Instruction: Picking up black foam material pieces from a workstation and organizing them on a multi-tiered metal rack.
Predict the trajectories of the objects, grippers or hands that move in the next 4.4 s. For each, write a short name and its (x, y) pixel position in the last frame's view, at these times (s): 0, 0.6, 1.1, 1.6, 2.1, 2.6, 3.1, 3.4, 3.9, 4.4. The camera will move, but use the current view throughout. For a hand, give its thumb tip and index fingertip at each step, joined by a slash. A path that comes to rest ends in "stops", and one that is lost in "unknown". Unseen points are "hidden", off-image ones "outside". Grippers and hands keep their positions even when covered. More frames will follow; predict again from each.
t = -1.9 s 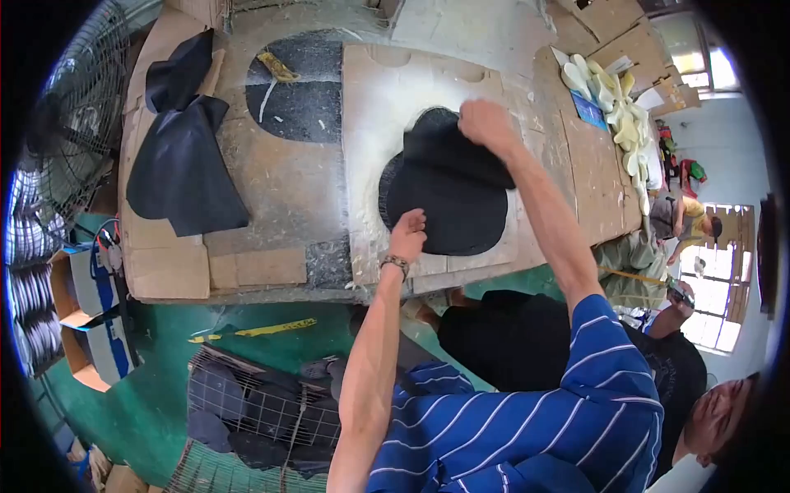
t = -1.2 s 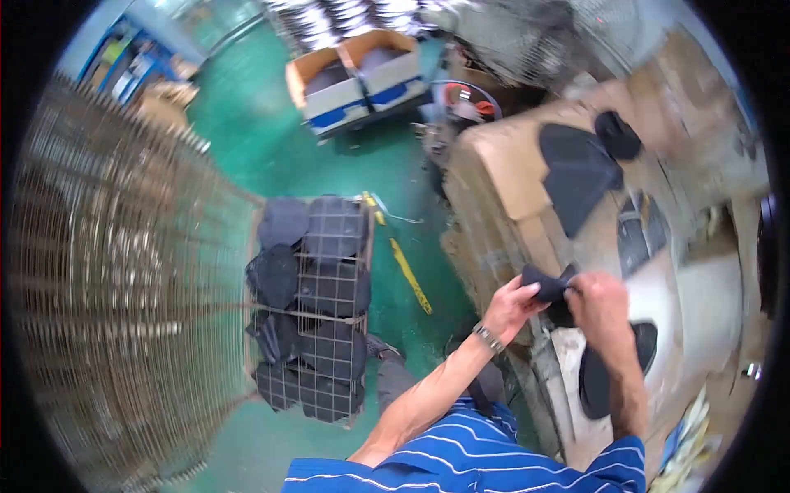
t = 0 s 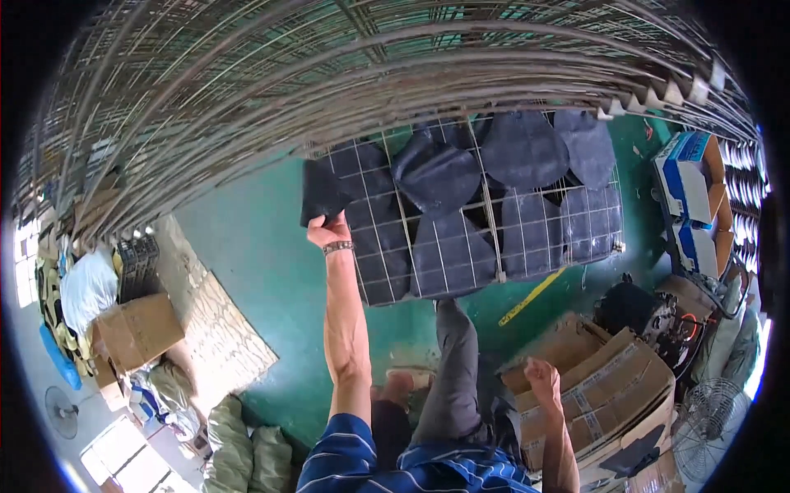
black foam piece: (322, 195) (332, 172) (341, 177) stops
black foam piece: hidden hidden hidden outside outside outside outside (625, 474) (490, 343) (319, 248)
left hand: (324, 214)/(320, 201) (342, 208)/(338, 209) (408, 278)/(390, 265) (465, 325)/(455, 302) (539, 367)/(543, 347) (542, 391)/(547, 373) outside (601, 469)/(592, 477) (479, 347)/(476, 330) (340, 294)/(325, 284)
right hand: (530, 370)/(534, 362) (521, 375)/(521, 371) (527, 408)/(530, 401) (541, 462)/(543, 455) outside outside outside (615, 487)/(617, 486) (523, 369)/(527, 358) (374, 288)/(372, 278)

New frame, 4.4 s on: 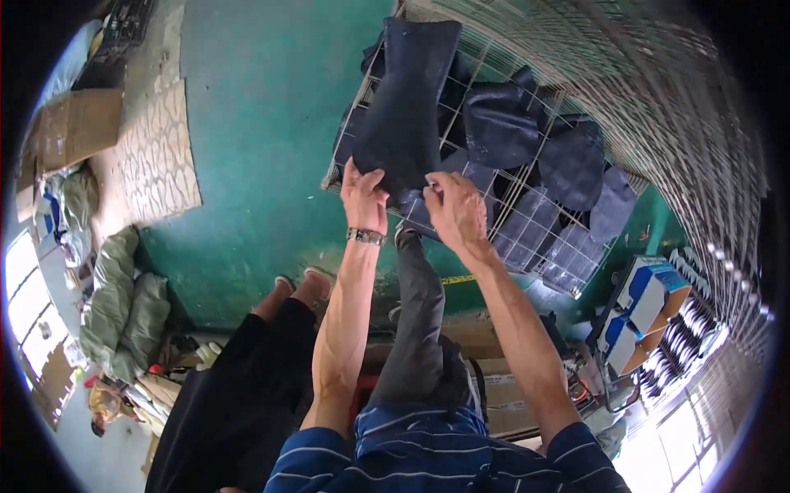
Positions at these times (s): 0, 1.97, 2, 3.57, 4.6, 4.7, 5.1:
black foam piece: (405, 111) hidden hidden (382, 155) stops
black foam piece: (367, 461) (367, 461) (367, 461) (504, 443) (445, 188) (434, 180) (485, 191)
left hand: (381, 174)/(367, 152) (461, 312)/(472, 295) (465, 313)/(477, 296) (517, 469)/(521, 458) (406, 225)/(404, 207) (409, 222)/(399, 203) (464, 175)/(471, 155)
right hand: (431, 192)/(433, 181) outside outside (509, 491)/(511, 489) (459, 255)/(467, 244) (459, 266)/(467, 256) (460, 297)/(466, 289)

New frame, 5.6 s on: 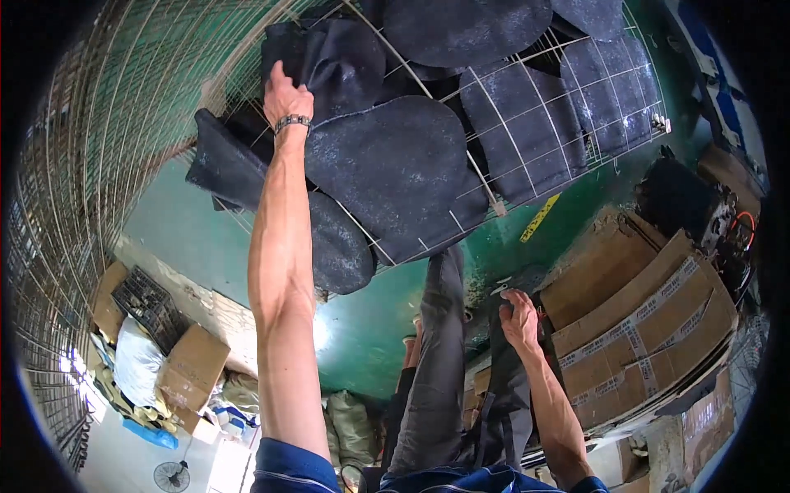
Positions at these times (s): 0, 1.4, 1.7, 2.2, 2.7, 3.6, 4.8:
black foam piece: (389, 173) (389, 173) (389, 173) (389, 173) (389, 173) (389, 173) (422, 198)
black foam piece: (552, 441) (552, 441) (558, 450) (634, 481) (669, 403) (536, 125) (545, 122)
black foam piece: (326, 68) hidden hidden hidden (330, 74) (330, 74) (335, 86)
left hand: (299, 82)/(279, 65) (517, 317)/(528, 295) (552, 330)/(564, 310) (629, 430)/(631, 416) (676, 422)/(665, 412) (514, 152)/(495, 137) (303, 97)/(288, 88)
right hand: (507, 307)/(507, 294) (570, 453)/(566, 453) (568, 466)/(565, 465) outside/(650, 492) (680, 476)/(687, 466) (569, 202)/(568, 188) (464, 250)/(468, 260)

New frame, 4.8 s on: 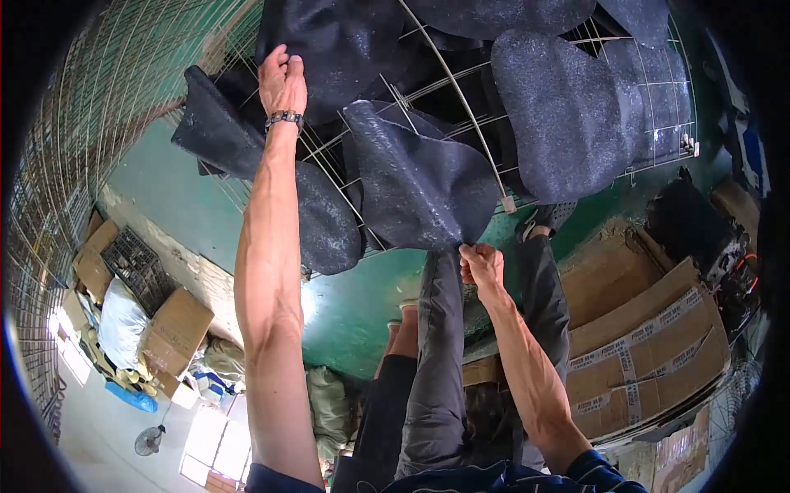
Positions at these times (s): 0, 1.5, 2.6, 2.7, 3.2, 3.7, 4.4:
black foam piece: (417, 182) (432, 191) stops
black foam piece: (533, 460) (533, 460) (533, 460) (537, 458) (550, 465) (616, 491) hidden
black foam piece: (331, 47) (320, 35) stops
left hand: (293, 58)/(279, 47) (383, 240)/(362, 218) (644, 377)/(650, 350) (640, 381)/(647, 352) (644, 383)/(652, 361) outside/(638, 490) unknown
right hand: (458, 245)/(463, 256) (568, 399)/(569, 388) (546, 462)/(542, 464) (544, 460)/(541, 461) (556, 488)/(554, 486) outside unknown

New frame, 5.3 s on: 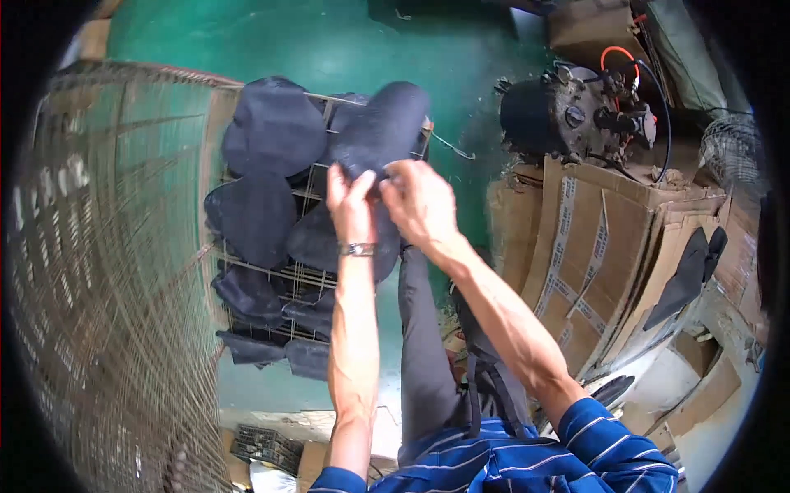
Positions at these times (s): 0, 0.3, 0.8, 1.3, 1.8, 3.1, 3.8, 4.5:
black foam piece: (379, 132) (360, 147) stops
black foam piece: (612, 391) (612, 391) (612, 391) (612, 391) (612, 391) (636, 418) (681, 384) (577, 322)
left hand: (372, 172)/(356, 153) (323, 180)/(311, 171) (306, 186)/(295, 183) (373, 261)/(365, 237) (357, 251)/(345, 241) (442, 319)/(444, 301) (281, 448)/(246, 454) (372, 343)/(329, 330)
right hand: (389, 185)/(397, 170) (370, 231)/(373, 205) (442, 271)/(443, 256) (457, 319)/(458, 309) (486, 342)/(485, 329) (650, 410)/(649, 409) (707, 386)/(710, 379) (663, 351)/(667, 320)

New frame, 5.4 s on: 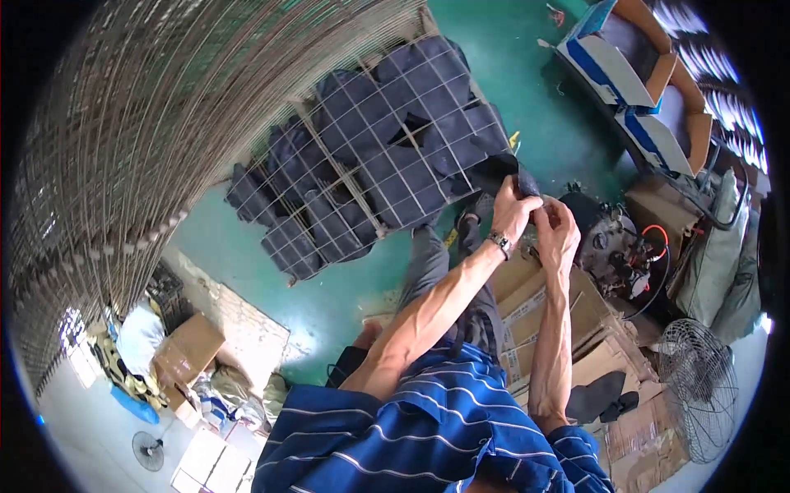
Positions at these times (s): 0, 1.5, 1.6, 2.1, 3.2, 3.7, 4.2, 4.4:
black foam piece: (504, 176) (428, 81) stops
black foam piece: (472, 447) (472, 447) (472, 447) (472, 447) (521, 482) (528, 443) (415, 289) (394, 238)
left hand: (539, 197)/(530, 185) (406, 127)/(392, 113) (407, 139)/(396, 124) (392, 237)/(393, 224) (507, 426)/(508, 417) (524, 441)/(531, 433) (414, 306)/(410, 277) (378, 237)/(376, 206)
right hand: (542, 208)/(548, 199) (491, 309)/(497, 302) (491, 315)/(497, 307) (485, 431)/(484, 433) (531, 483)/(528, 483) (526, 447)/(529, 449) (426, 337)/(445, 319) (434, 299)/(452, 281)

